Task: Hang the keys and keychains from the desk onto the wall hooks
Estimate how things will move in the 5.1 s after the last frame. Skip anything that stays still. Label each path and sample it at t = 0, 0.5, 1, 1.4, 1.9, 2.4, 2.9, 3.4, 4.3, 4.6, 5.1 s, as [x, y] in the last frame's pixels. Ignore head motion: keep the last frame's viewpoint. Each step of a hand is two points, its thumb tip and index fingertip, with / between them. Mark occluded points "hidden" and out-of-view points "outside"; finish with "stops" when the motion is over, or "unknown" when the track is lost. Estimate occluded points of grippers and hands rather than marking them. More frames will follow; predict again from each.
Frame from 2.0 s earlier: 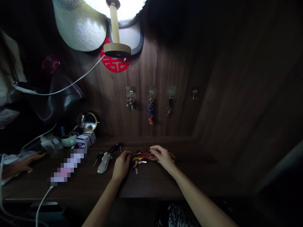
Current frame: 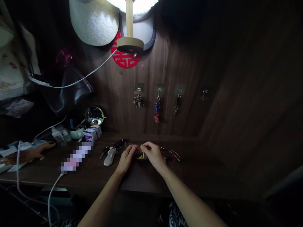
keys on yellow cord: [142, 154] [140, 150] [140, 148] [150, 147] [179, 117] [178, 104] stops
left hand: [136, 148]/[139, 148] [140, 152]/[143, 150] [140, 152]/[142, 152] [142, 153]/[143, 152] [143, 153]/[144, 155] [142, 152]/[143, 155] [142, 151]/[142, 154] [141, 152]/[141, 153] [141, 153]/[141, 153] [141, 153]/[142, 148] [141, 153]/[142, 150]
right hand: [141, 146]/[141, 149] [145, 142]/[147, 144] [144, 147]/[143, 143] [150, 142]/[150, 146] [179, 113]/[177, 111] [178, 97]/[178, 97] [177, 106]/[180, 106] [164, 137]/[164, 138] [160, 146]/[160, 149] [152, 142]/[152, 144] [145, 141]/[144, 140]

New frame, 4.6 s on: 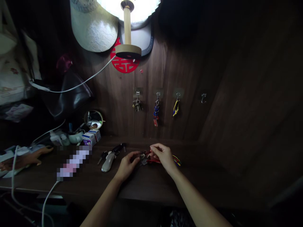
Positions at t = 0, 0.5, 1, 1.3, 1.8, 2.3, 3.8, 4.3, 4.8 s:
key on thin red cord: [150, 155] [147, 154] [144, 153] [146, 154] [147, 152] [163, 140] [179, 108] stops
left hand: [140, 158]/[141, 153] [139, 158]/[140, 154] [139, 157]/[140, 152] [139, 156]/[140, 157] [139, 156]/[140, 161] [140, 157]/[141, 162] [140, 154]/[140, 160] [140, 156]/[140, 159] [137, 157]/[138, 154]
right hand: [151, 147]/[150, 148] [144, 146]/[143, 144] [146, 149]/[147, 149] [149, 146]/[150, 150] [150, 145]/[153, 147] [162, 135]/[164, 134] [179, 110]/[181, 109] [170, 141]/[170, 141] [163, 158]/[157, 155]

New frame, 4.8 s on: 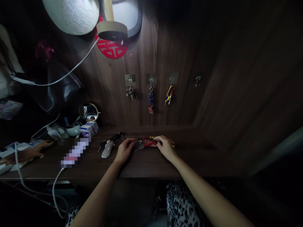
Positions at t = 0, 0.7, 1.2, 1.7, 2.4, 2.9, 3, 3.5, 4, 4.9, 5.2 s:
key on red strap: [148, 145] [146, 146] [142, 140] [145, 138] [144, 140] [144, 139] [144, 139] [160, 126] [174, 91] [172, 92] [171, 94]
left hand: [134, 143]/[135, 141] [141, 151]/[141, 142] [139, 145]/[141, 149] [138, 147]/[140, 140] [135, 142]/[136, 142] [133, 140]/[135, 144] stops
right hand: [159, 143]/[153, 140] [146, 144]/[146, 147] [145, 137]/[143, 132] [150, 141]/[150, 131] [151, 140]/[149, 138] [152, 137]/[151, 139] [152, 136]/[151, 138] [157, 116]/[156, 118] [172, 84]/[171, 86] [174, 88]/[173, 89] [173, 101]/[171, 100]

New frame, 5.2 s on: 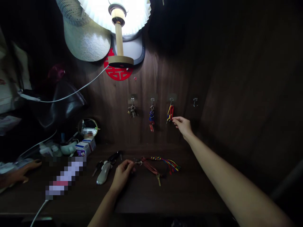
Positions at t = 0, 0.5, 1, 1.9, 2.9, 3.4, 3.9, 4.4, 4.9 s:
brass key on salmon lanyard: [151, 168] [151, 168] [151, 168] [150, 170] [140, 169] [150, 155] [175, 111] [173, 112] [173, 115]
left hand: [134, 162]/[134, 167] [135, 164]/[135, 167] [130, 164]/[132, 163] [143, 177]/[144, 176] [135, 166]/[137, 168] [132, 164]/[134, 165] [135, 165]/[137, 170] stops
right hand: [173, 120]/[172, 119] [167, 154]/[165, 154] [155, 173]/[155, 173] [160, 168]/[156, 170] [144, 171]/[140, 173] [156, 157]/[156, 164] [179, 113]/[177, 118] [175, 112]/[173, 117] [173, 119]/[171, 123]

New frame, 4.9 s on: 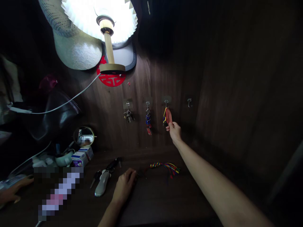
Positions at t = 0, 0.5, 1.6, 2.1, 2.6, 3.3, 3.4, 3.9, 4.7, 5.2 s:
multicolored beaded tassel keychain: [163, 165] [163, 165] [163, 165] [154, 179] [149, 170] [143, 177] [142, 176] [160, 143] [171, 108] [172, 118]
left hand: [135, 171]/[137, 178] [135, 172]/[136, 179] [137, 178]/[138, 178] [131, 170]/[131, 176] [130, 172]/[132, 165] [134, 174]/[136, 179] [135, 174]/[137, 178] [137, 178]/[137, 169] [136, 175]/[137, 172] [136, 174]/[138, 173]
right hand: [169, 121]/[168, 125] [169, 142]/[167, 143] [162, 174]/[155, 168] [161, 172]/[158, 172] [157, 163]/[157, 168] [143, 178]/[142, 165] [142, 177]/[140, 169] [157, 143]/[156, 141] [172, 104]/[173, 104] [171, 122]/[172, 122]

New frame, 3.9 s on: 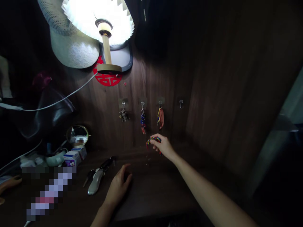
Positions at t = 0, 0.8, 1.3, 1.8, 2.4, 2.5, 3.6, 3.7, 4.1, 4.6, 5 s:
multicolored beaded tassel keychain: [153, 140] [164, 109] [165, 118] stops
silver-gray fob with keys: [95, 182] [95, 182] [95, 182] [95, 182] [95, 182] [95, 182] hidden hidden [141, 176] [138, 181] [138, 181]
black key fob: [107, 163] [107, 163] [107, 163] [107, 163] [107, 163] [107, 163] [135, 158] [143, 159] [146, 158] stops
left hand: [131, 174]/[131, 166] [130, 172]/[132, 169] [130, 171]/[132, 170] [130, 171]/[132, 171] [129, 176]/[132, 174] [129, 177]/[133, 176] [140, 174]/[139, 162] [146, 175]/[149, 164] [141, 177]/[141, 169] [133, 172]/[133, 169] [136, 176]/[138, 168]
right hand: [150, 141]/[150, 139] [165, 105]/[166, 104] [164, 122]/[165, 122] [162, 144]/[162, 141] [163, 163]/[161, 163] [163, 163]/[161, 163] [162, 163]/[159, 164] [162, 164]/[158, 164] [155, 174]/[149, 163] [155, 173]/[150, 169] [151, 167]/[146, 159]

